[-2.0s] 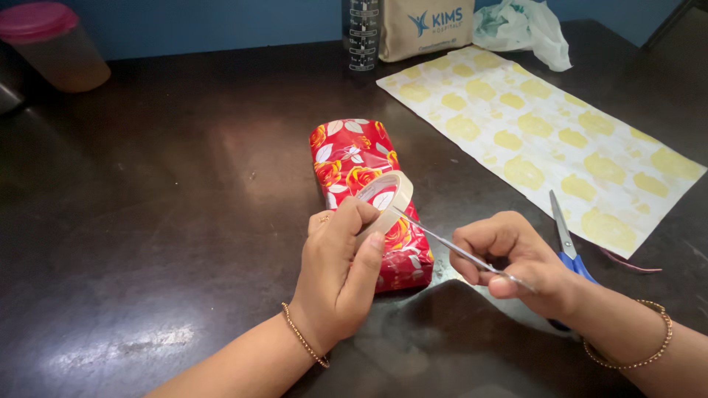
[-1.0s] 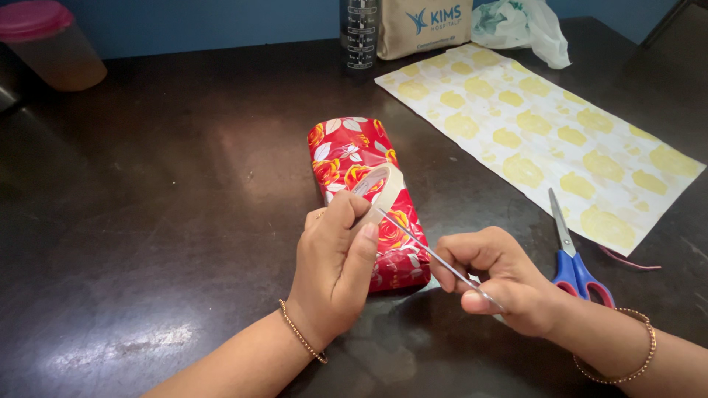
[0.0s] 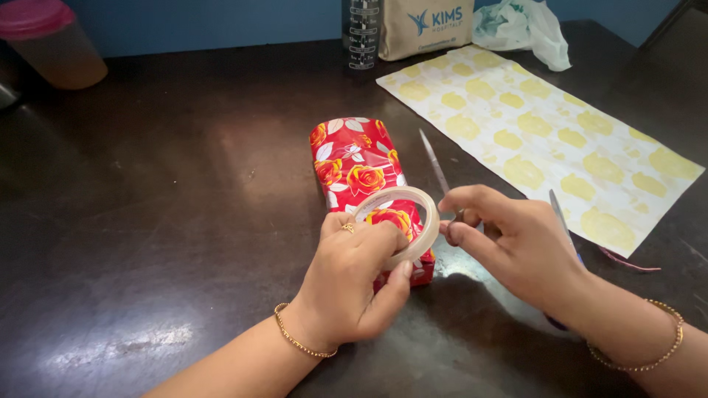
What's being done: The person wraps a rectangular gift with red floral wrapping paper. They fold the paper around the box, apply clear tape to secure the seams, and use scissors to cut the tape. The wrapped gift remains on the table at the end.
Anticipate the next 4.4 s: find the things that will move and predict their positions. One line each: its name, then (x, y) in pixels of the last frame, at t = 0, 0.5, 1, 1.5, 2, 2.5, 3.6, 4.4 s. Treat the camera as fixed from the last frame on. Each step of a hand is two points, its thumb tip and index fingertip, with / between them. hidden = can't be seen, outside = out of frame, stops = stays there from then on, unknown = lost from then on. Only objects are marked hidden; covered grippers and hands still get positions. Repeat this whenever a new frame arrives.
roll of clear tape: (395, 226) (391, 227) (392, 228) (392, 228) (394, 231) (415, 219) (420, 219) (433, 206)
small steel scissors: (445, 188) (456, 194) (445, 221) (453, 244) (473, 247) stops
left hand: (401, 271)/(397, 259) (407, 269)/(398, 259) (406, 273)/(400, 260) (407, 270)/(399, 260) (404, 276)/(398, 263) (418, 252)/(411, 237) (403, 233)/(396, 227) (374, 210)/(381, 209)
right hand: (454, 231)/(449, 207) (466, 237)/(437, 220) (449, 250)/(452, 235) (460, 260)/(462, 239) (450, 259)/(428, 211) (433, 265)/(425, 235) (433, 264)/(430, 234) (460, 231)/(450, 220)

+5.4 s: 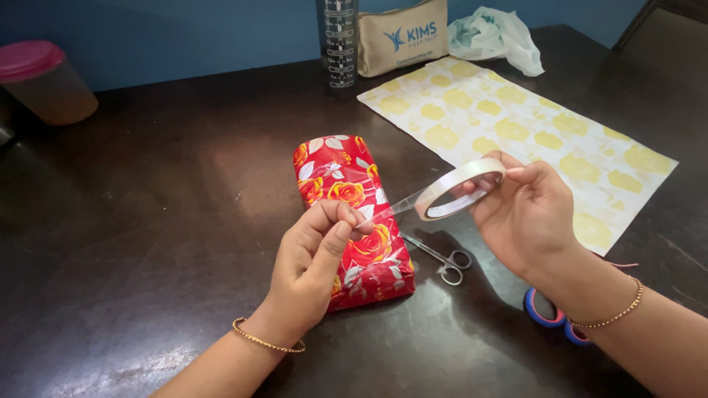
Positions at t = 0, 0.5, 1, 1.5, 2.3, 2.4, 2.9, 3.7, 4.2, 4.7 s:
roll of clear tape: (460, 189) (494, 176) (455, 179) (430, 199) (416, 207) stops
small steel scissors: (441, 259) (441, 259) (441, 259) (441, 259) (444, 253) (445, 250) (440, 240) (388, 256) (432, 240) (427, 226)
strip of clear tape: (393, 210) (389, 201) (374, 202) (366, 218) (362, 211) (364, 209) (372, 207) stops
left hand: (344, 225)/(354, 226) (318, 208)/(327, 208) (312, 207)/(325, 209) (314, 221)/(318, 228) (317, 220)/(325, 224) (315, 217)/(324, 222) (331, 209)/(345, 216) (341, 208)/(355, 208) stops
right hand: (518, 169)/(494, 173) (549, 139)/(530, 168) (491, 140)/(477, 171) (453, 198)/(447, 188) (473, 269)/(468, 263) (474, 259)/(463, 252) (465, 250)/(451, 241) (425, 268)/(412, 249) (467, 246)/(457, 278) (442, 187)/(438, 245)

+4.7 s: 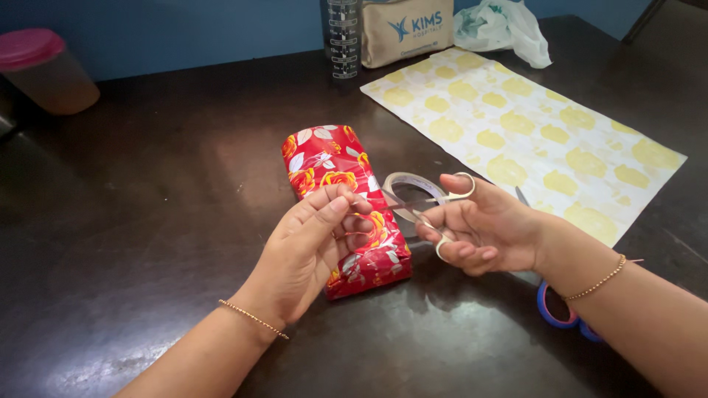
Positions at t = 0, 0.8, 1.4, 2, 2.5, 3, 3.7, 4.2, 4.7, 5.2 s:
small steel scissors: (426, 216) (444, 188) (457, 261) (454, 251) stops
strip of clear tape: (371, 196) (367, 197) (370, 208) (372, 210) (390, 216) (388, 212) (382, 233) (363, 253) (364, 255) (370, 261)
left hand: (339, 201)/(353, 199) (338, 199)/(350, 200) (341, 204)/(354, 203) (351, 208)/(364, 212) (369, 210)/(384, 218) (365, 207)/(377, 211) (365, 209)/(364, 213) (346, 229)/(339, 228) (349, 236)/(340, 237) (340, 243)/(359, 246)
right hand: (443, 177)/(439, 236) (449, 183)/(443, 208) (500, 302)/(507, 265) (440, 236)/(437, 204) (407, 232)/(396, 211) (422, 224)/(397, 217) (414, 257)/(400, 270) (386, 267)/(374, 286) (388, 271)/(375, 287) (377, 279)/(384, 301)

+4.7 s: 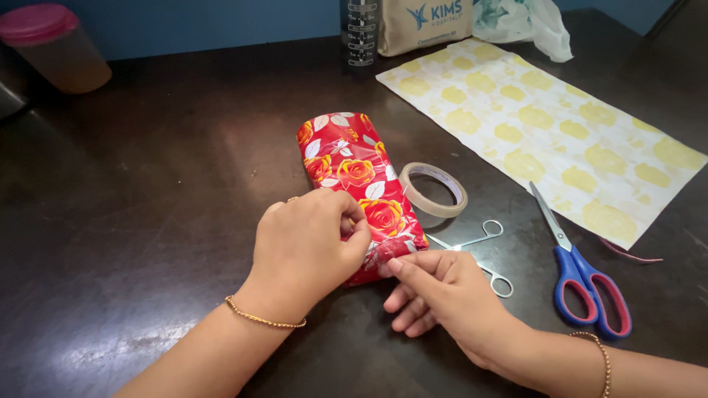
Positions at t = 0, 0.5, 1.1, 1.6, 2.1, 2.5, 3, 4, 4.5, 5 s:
strip of clear tape: (376, 245) (382, 251) (387, 255) (387, 247) hidden hidden hidden hidden hidden hidden
left hand: (363, 226)/(353, 227) (353, 233)/(372, 236) (378, 268)/(362, 243) (383, 266)/(362, 239) (379, 280)/(354, 241) (383, 286)/(359, 239) (383, 282)/(361, 238) (368, 276)/(352, 234) (374, 264)/(350, 233) (366, 225)/(346, 221)
right hand: (399, 263)/(385, 278) (388, 270)/(394, 292) (412, 281)/(429, 284) (417, 253)/(426, 245) (401, 269)/(395, 236) (402, 268)/(396, 236) (401, 261)/(396, 237) (400, 267)/(398, 223) (431, 219)/(420, 201) (439, 210)/(435, 186)

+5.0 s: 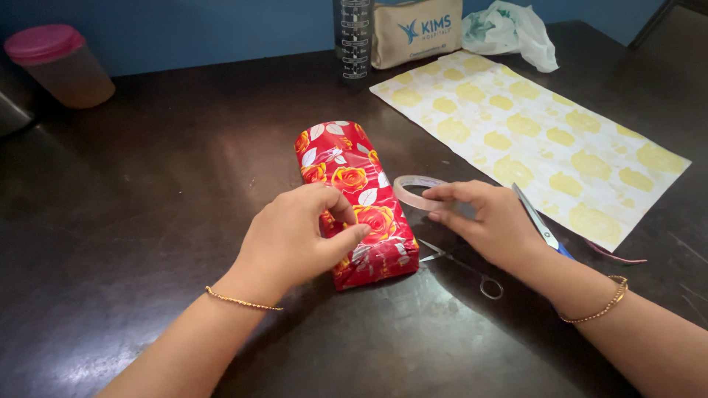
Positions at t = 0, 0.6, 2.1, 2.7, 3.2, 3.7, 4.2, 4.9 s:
roll of clear tape: (426, 193) (447, 166) (461, 246) (461, 234) (461, 224) (444, 244) (438, 246) (432, 236)
left hand: (363, 232)/(343, 228) (375, 214)/(358, 200) (360, 300)/(354, 297) (355, 291)/(345, 284) (341, 282)/(327, 284) (333, 282)/(320, 277) (329, 278)/(319, 279) (322, 256)/(311, 232)
right hand: (434, 216)/(429, 193) (455, 209)/(444, 191) (427, 294)/(427, 264) (441, 270)/(440, 260) (421, 259)/(430, 251) (416, 265)/(428, 260) (417, 267)/(426, 262) (423, 256)/(424, 247)

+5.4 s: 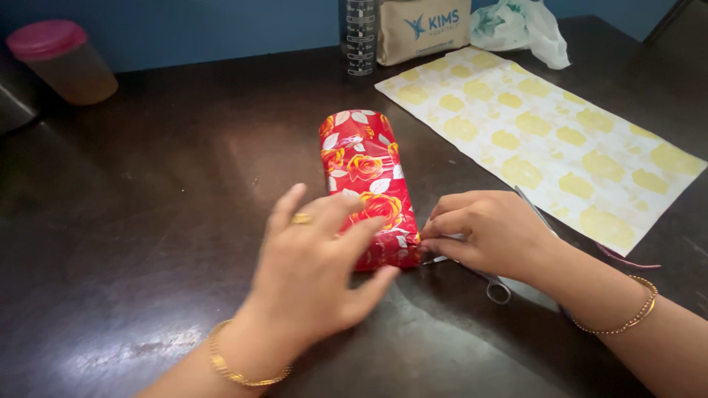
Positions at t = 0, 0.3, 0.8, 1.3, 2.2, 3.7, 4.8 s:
roll of clear tape: (442, 229) (444, 227) (453, 202) (440, 197) (436, 199) (446, 180) (446, 181)
small steel scissors: (465, 265) (465, 265) (465, 265) (465, 265) (465, 265) (461, 239) (458, 268)
left hand: (388, 273)/(377, 229) (416, 251)/(407, 229) (406, 247)/(399, 231) (406, 230)/(399, 223) (413, 208)/(434, 178) (416, 212)/(422, 198) (416, 213)/(423, 198)
right hand: (429, 247)/(427, 236) (427, 249)/(430, 227) (421, 231)/(438, 222) (411, 225)/(424, 209) (440, 212)/(439, 192) (490, 265)/(475, 257) (470, 300)/(480, 304)

